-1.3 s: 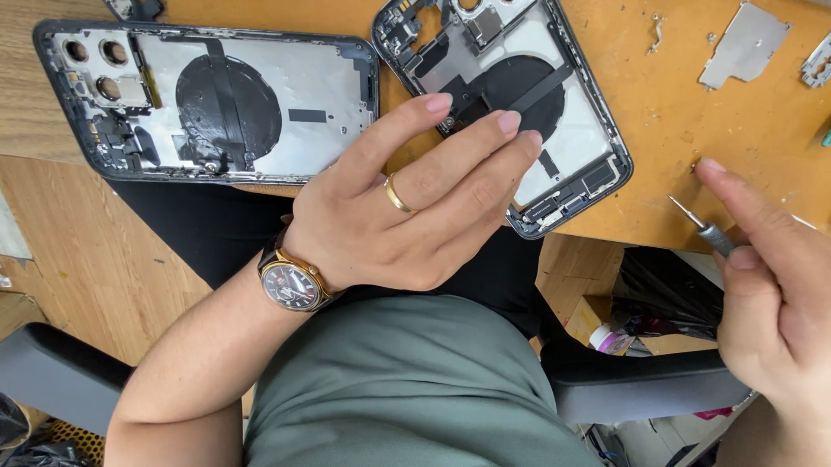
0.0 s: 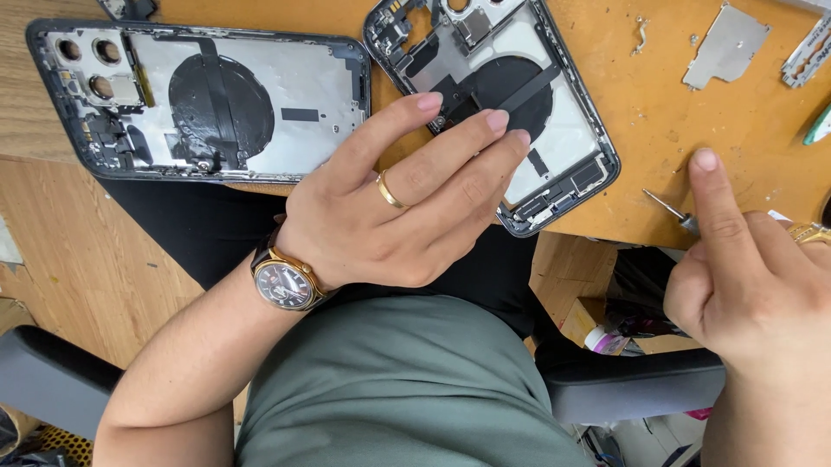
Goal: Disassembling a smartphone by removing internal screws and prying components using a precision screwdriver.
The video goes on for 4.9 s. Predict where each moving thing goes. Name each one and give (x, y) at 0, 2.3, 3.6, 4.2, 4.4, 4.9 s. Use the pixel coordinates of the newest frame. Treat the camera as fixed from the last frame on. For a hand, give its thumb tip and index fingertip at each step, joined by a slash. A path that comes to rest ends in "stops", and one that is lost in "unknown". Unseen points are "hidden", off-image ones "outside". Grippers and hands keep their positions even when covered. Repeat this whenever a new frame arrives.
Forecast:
gray precision screwdriver: (688, 223) hidden (685, 183) (680, 191) (679, 218) (729, 196)
left hand: (508, 186)/(524, 144) (471, 175)/(491, 120) (474, 144)/(502, 98) (499, 116)/(517, 83) (511, 101)/(519, 102) (591, 102)/(573, 131)

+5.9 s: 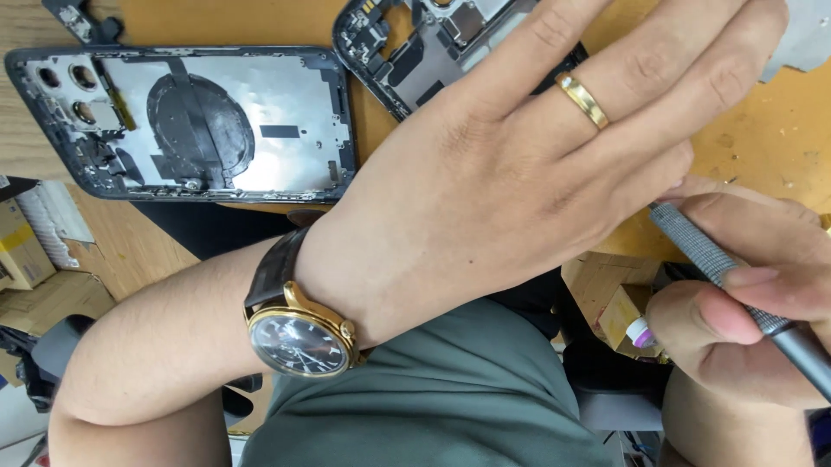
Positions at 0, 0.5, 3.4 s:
gray precision screwdriver: (747, 292) (719, 258) hidden
left hand: (640, 63)/(610, 97) (507, 128)/(492, 156) (450, 226)/(469, 155)
right hand: (726, 262)/(764, 287) (716, 293)/(744, 282) unknown

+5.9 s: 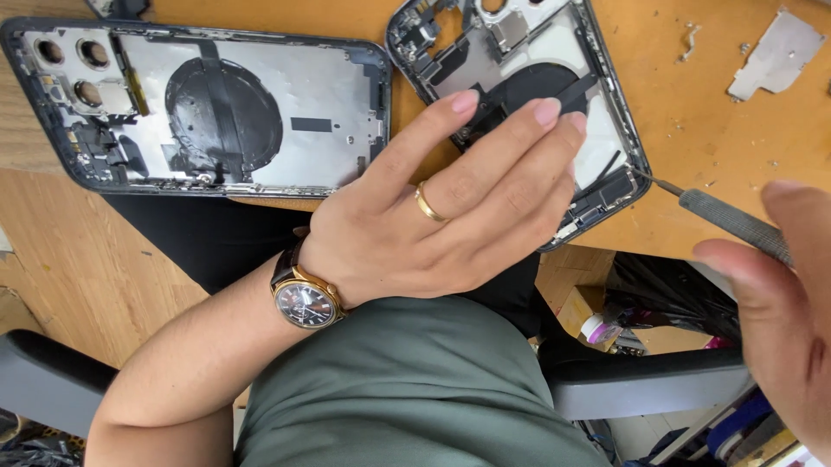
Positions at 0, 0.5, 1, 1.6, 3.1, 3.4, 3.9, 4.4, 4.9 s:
gray precision screwdriver: hidden hidden hidden hidden (672, 252) (724, 312) (670, 246) outside (790, 258)
left hand: (569, 190)/(571, 142) (586, 186)/(586, 167) (597, 184)/(598, 169) (630, 193)/(637, 184) (569, 189)/(571, 146) (568, 191)/(566, 162) (573, 193)/(573, 145) (583, 188)/(578, 167) (601, 187)/(595, 174)

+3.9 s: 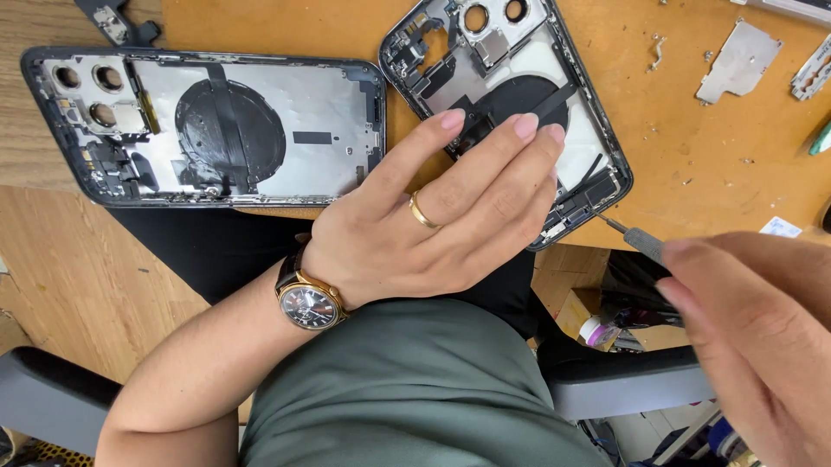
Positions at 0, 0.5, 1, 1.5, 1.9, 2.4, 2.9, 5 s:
gray precision screwdriver: (647, 244) (825, 252) (759, 251) (777, 265) (764, 267) (777, 252) (790, 287) (797, 261)
left hand: (552, 198)/(550, 155) (561, 193)/(556, 174) (576, 192)/(571, 181) (565, 195)/(559, 176) (557, 188)/(557, 170) (555, 189)/(555, 171) (564, 189)/(561, 174) (578, 189)/(584, 177)
right hand: (706, 326)/(689, 269) (795, 267)/outside (769, 276)/(758, 194) (783, 290)/(791, 194) (784, 280)/(754, 187) (807, 266)/(777, 175) (776, 291)/(761, 269) (790, 281)/(810, 217)

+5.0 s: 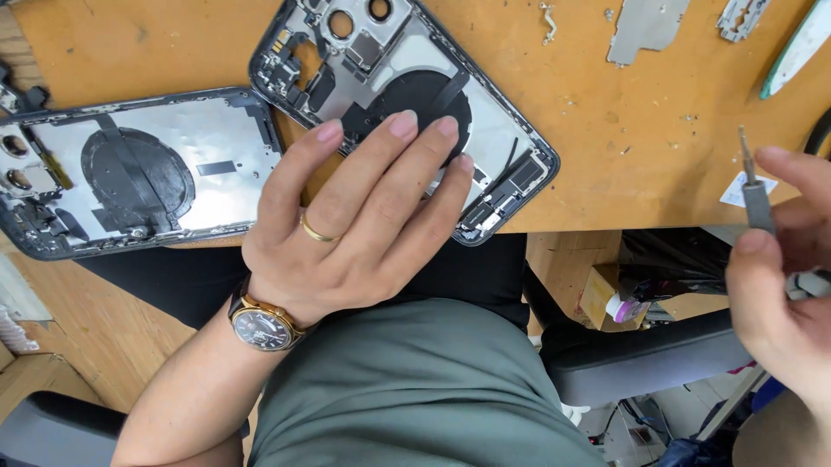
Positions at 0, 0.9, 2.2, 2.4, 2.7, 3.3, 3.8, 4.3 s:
gray precision screwdriver: (758, 210) (780, 205) (719, 221) (724, 223) (719, 219) (762, 214) (742, 219) (771, 218)
left hand: (457, 173)/(465, 159) (463, 164)/(476, 161) (473, 165)/(477, 158) (471, 165)/(474, 155) (471, 165)/(476, 155) (463, 170)/(472, 154) (463, 169)/(471, 156) (450, 175)/(459, 159)
right hand: (752, 232)/(768, 161) (793, 228)/(754, 168) (705, 210)/(713, 138) (704, 211)/(716, 138) (702, 204)/(713, 136) (742, 187)/(763, 132) (723, 188)/(724, 133) (729, 217)/(739, 156)

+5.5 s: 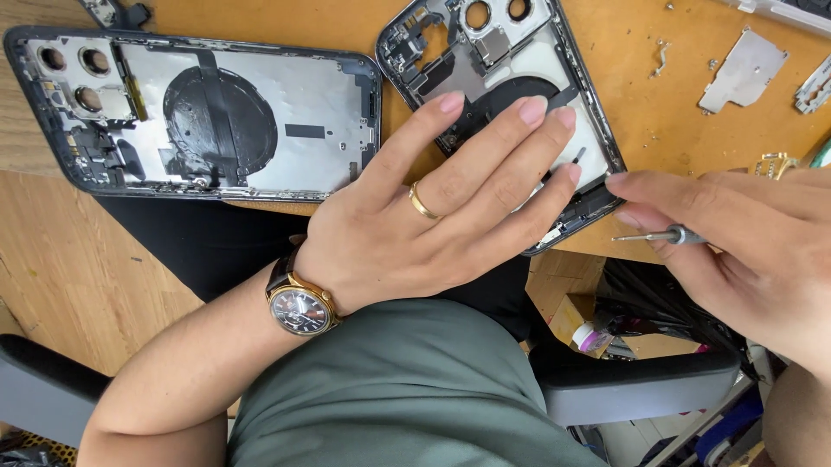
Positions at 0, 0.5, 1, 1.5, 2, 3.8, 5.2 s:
gray precision screwdriver: (684, 235) (666, 242) (648, 249) (630, 256) (621, 242) hidden (631, 344)
small black speaker module: (593, 200) (822, 240) (791, 231) (758, 221) stops
left hand: (555, 195)/(568, 161) (552, 194)/(577, 164) (549, 189)/(576, 167) (546, 206)/(556, 161) (529, 193)/(526, 128) (583, 183)/(596, 168) (547, 207)/(560, 155)
right hand: (679, 200)/(624, 180) (751, 242)/(755, 239) unknown

